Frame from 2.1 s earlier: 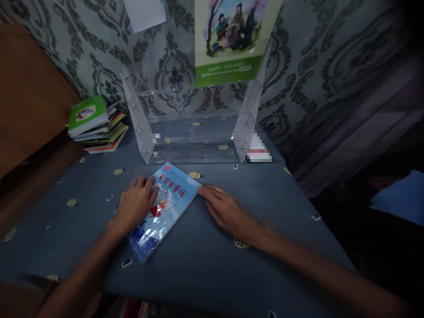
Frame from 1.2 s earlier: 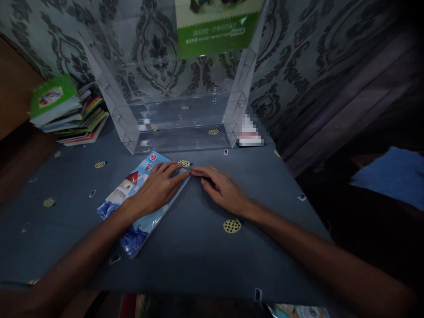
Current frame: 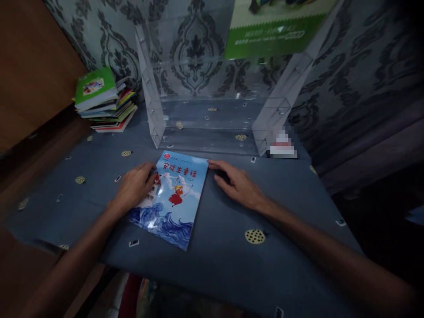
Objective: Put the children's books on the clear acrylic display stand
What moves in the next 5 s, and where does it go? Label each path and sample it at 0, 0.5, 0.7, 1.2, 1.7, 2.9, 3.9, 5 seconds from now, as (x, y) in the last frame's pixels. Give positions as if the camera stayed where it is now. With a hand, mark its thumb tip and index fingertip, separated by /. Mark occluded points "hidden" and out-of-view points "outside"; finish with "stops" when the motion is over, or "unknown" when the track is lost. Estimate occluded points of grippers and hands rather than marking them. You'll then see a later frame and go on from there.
left hand: (155, 173)/(156, 172) (195, 197)/(201, 193) (203, 198)/(206, 193) (202, 199)/(208, 192) (184, 173)/(195, 175) (189, 187)/(200, 187) (136, 234)/(142, 219) (173, 254)/(186, 246)
right hand: (215, 177)/(205, 163) (214, 174)/(201, 164) (214, 174)/(201, 165) (215, 174)/(202, 165) (213, 190)/(197, 184) (195, 253)/(181, 247) (196, 252)/(181, 248) (199, 238)/(188, 236)

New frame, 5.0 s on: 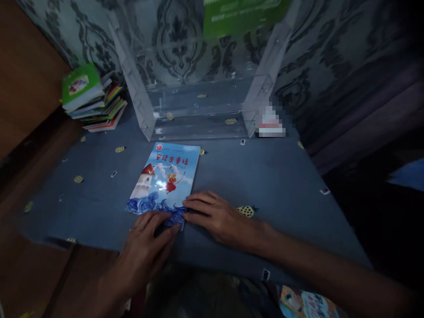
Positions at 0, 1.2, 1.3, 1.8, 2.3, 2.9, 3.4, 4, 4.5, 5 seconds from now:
light blue fairy tale book: (166, 181) (170, 183) (171, 183) (172, 172) stops
left hand: (169, 234)/(181, 226) (192, 163)/(204, 159) (193, 161)/(204, 157) (193, 151)/(201, 148) (160, 148)/(164, 142) (160, 148)/(163, 143) (176, 145)/(182, 140) (183, 146)/(195, 138) (178, 156)/(196, 146) (179, 167)/(198, 160)
right hand: (193, 219)/(183, 218) (179, 232)/(180, 215) (180, 228)/(181, 214) (192, 206)/(190, 202) (190, 207)/(190, 204) (191, 207)/(190, 204) (192, 207)/(190, 204) (192, 207)/(190, 204) (191, 211)/(188, 204) (212, 178)/(199, 172)

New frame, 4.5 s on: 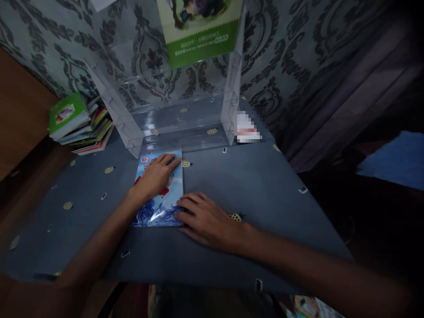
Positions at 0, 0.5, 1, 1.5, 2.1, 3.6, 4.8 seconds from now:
light blue fairy tale book: (158, 186) (159, 185) (157, 187) (155, 188) (152, 189) (157, 190) (173, 190)
left hand: (164, 171)/(181, 159) (166, 182)/(184, 173) (163, 200)/(184, 191) (166, 230)/(184, 219) (126, 237)/(134, 216) (141, 189)/(143, 179) unknown
right hand: (180, 226)/(176, 219) (196, 190)/(183, 186) (195, 193)/(180, 185) (191, 201)/(175, 198) (168, 242)/(157, 234) (173, 205)/(168, 185) (191, 176)/(182, 172)

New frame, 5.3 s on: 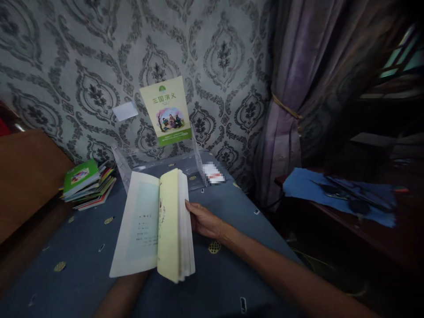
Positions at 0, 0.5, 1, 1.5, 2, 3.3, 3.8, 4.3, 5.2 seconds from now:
light blue fairy tale book: (159, 225) (168, 229) (157, 242) (156, 233) (158, 231) (165, 231) (166, 231) (168, 233) (170, 208)
right hand: (184, 204)/(176, 211) (195, 186)/(182, 202) (179, 207)/(186, 213) (184, 205)/(186, 211) (185, 203)/(187, 211) (188, 203)/(185, 202) (178, 231)/(171, 232) (174, 246)/(171, 225) (184, 192)/(182, 192)

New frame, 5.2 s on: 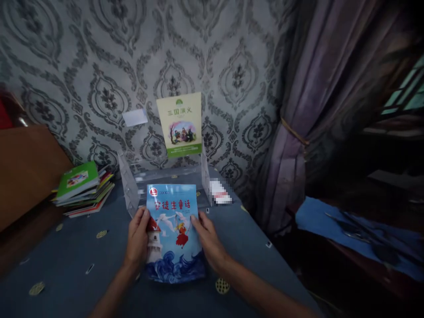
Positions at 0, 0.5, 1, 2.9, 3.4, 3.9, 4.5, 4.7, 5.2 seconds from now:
light blue fairy tale book: (174, 231) (175, 222) (175, 210) (176, 103) (177, 104) (179, 106) (177, 101) (178, 101) (178, 106)
left hand: (151, 210)/(152, 212) (149, 219)/(153, 220) (157, 205)/(160, 216) (162, 110)/(162, 110) (165, 110)/(164, 112) (167, 113)/(165, 112) (166, 111)/(163, 106) (167, 111)/(164, 103) unknown
right hand: (192, 215)/(187, 211) (199, 220)/(193, 215) (198, 201)/(191, 200) unknown

